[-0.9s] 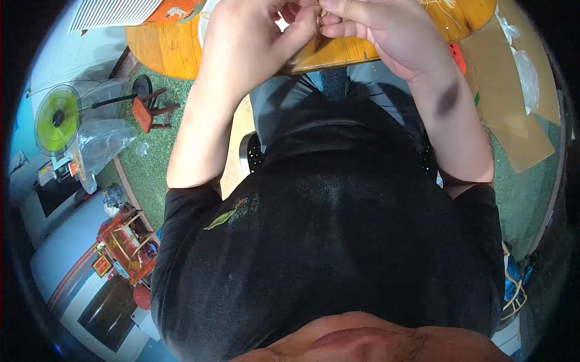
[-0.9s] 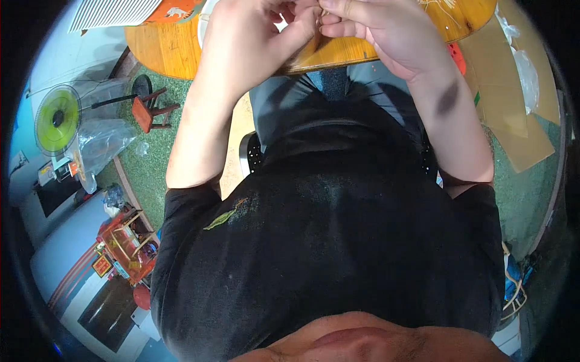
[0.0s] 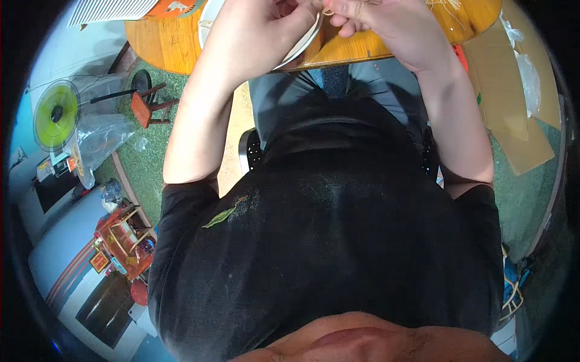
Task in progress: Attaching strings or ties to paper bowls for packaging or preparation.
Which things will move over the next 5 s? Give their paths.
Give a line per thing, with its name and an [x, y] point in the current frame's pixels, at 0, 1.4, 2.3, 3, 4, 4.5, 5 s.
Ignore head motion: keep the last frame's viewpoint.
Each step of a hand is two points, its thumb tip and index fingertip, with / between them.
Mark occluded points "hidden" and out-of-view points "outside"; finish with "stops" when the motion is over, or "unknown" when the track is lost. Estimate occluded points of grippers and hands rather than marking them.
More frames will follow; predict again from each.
orange paper bowl: [263, 25] [266, 28] [302, 32] hidden outside outside outside
beige string: [326, 13] [319, 23] [299, 2] hidden hidden hidden hidden
left hand: [317, 6]/[311, 10] [316, 4]/[315, 6] [284, 49]/[280, 25] outside unknown
right hand: [330, 2]/[324, 8] [336, 22]/[341, 18] [362, 32]/outside unknown

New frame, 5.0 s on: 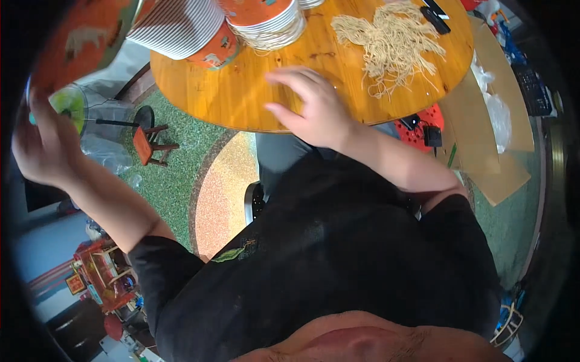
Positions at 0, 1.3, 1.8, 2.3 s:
right hand: [270, 104]/[272, 74] [389, 94]/[391, 87] [386, 86]/[387, 82] [374, 75]/[375, 74]

